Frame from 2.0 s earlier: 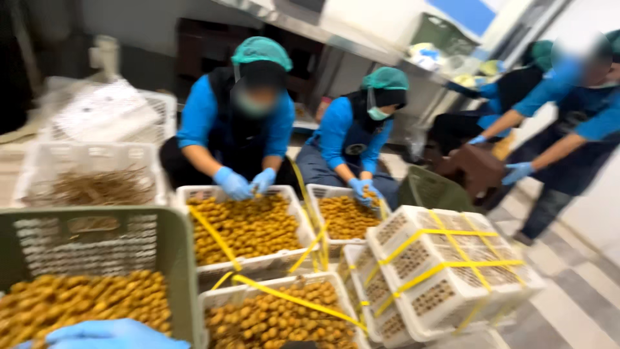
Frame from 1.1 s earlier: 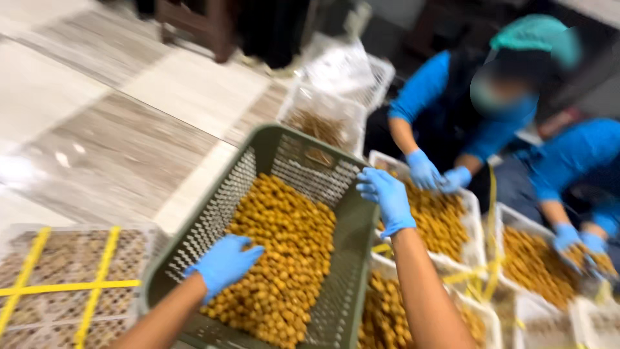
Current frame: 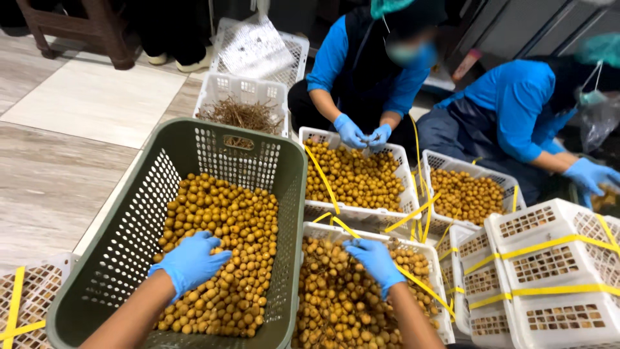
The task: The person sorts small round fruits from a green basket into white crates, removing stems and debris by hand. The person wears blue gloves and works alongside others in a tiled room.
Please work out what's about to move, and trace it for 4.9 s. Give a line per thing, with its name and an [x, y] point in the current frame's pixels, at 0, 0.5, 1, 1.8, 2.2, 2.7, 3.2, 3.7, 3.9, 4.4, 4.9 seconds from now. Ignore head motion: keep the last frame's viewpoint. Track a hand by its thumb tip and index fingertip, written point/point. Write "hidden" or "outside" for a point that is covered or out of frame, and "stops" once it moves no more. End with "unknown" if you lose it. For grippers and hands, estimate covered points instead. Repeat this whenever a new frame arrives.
small longan sprig with brown stem: [341, 256] [276, 240] [206, 235] [177, 231] [187, 237] [190, 246] [192, 243] [168, 223] [178, 235] hidden hidden
left hand: [224, 259]/[218, 252] [274, 254]/[282, 239] [195, 245]/[193, 243] [168, 239]/[173, 238] [187, 241]/[192, 242] [182, 249]/[189, 253] [191, 250]/[194, 250] [171, 227]/[181, 230] [181, 228]/[187, 230] [190, 241]/[180, 234] [214, 256]/[200, 244]
right hand: [348, 248]/[345, 244] [288, 237]/[270, 236] [198, 250]/[201, 231] [201, 238]/[189, 222] [198, 237]/[198, 229] [212, 239]/[199, 246] [193, 244]/[194, 251] [224, 213]/[224, 201] [193, 259]/[187, 248] [262, 120]/[258, 115] [368, 250]/[369, 247]

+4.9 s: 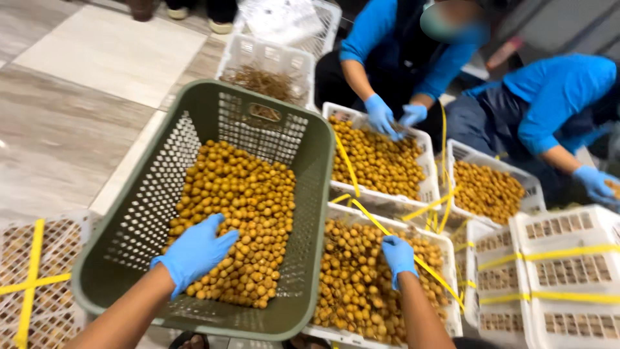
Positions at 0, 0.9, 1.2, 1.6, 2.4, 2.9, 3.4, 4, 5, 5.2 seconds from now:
longan cluster on a long branching twig: hidden [352, 287] [352, 270] [302, 238] [224, 220] [203, 208] [204, 214] [218, 219] [206, 223] [207, 223]
left hand: [233, 232]/[217, 217] [266, 243]/[248, 235] [270, 246]/[256, 238] [292, 232]/[304, 228] [204, 215]/[215, 205] [190, 208]/[193, 210] [206, 218]/[206, 213] [220, 224]/[222, 232] [205, 199]/[212, 206] [203, 199]/[210, 203]
right hand: [382, 238]/[383, 235] [340, 291]/[342, 295] [356, 268]/[349, 273] [312, 245]/[305, 247] [242, 217]/[230, 209] [213, 218]/[209, 206] [215, 224]/[209, 215] [221, 228]/[218, 209] [229, 205]/[214, 206] [229, 208]/[217, 213]

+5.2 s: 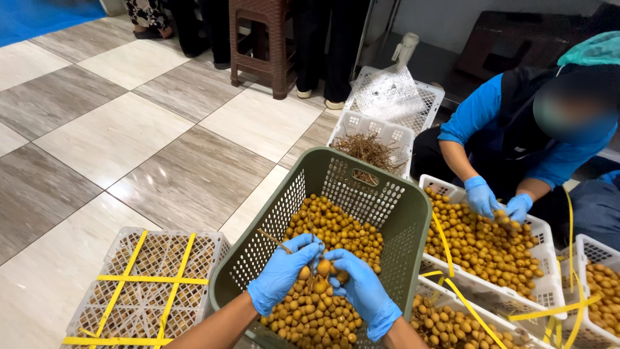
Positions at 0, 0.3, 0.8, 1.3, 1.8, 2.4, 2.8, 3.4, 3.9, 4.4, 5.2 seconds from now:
longan cluster on a long branching twig: [316, 269] [316, 265] [312, 272] [305, 262] [312, 252] [317, 270] [314, 264] [311, 257] [319, 264] [328, 255] [322, 268]
left hand: [317, 247]/[321, 252] [319, 251]/[322, 255] [325, 254]/[327, 262] [315, 241]/[320, 243] [323, 253]/[321, 250] [325, 281]/[323, 283] [316, 246]/[323, 261] [307, 240]/[322, 243] [317, 252]/[334, 236] [335, 253]/[337, 259] [324, 252]/[332, 258]
right hand: [336, 260]/[325, 262] [322, 268]/[318, 268] [347, 274]/[333, 279] [333, 265]/[321, 269] [337, 262]/[331, 257] [338, 270]/[333, 274] [336, 266]/[330, 260] [380, 174]/[376, 175] [328, 262]/[325, 256] [340, 260]/[339, 254] [322, 282]/[324, 256]

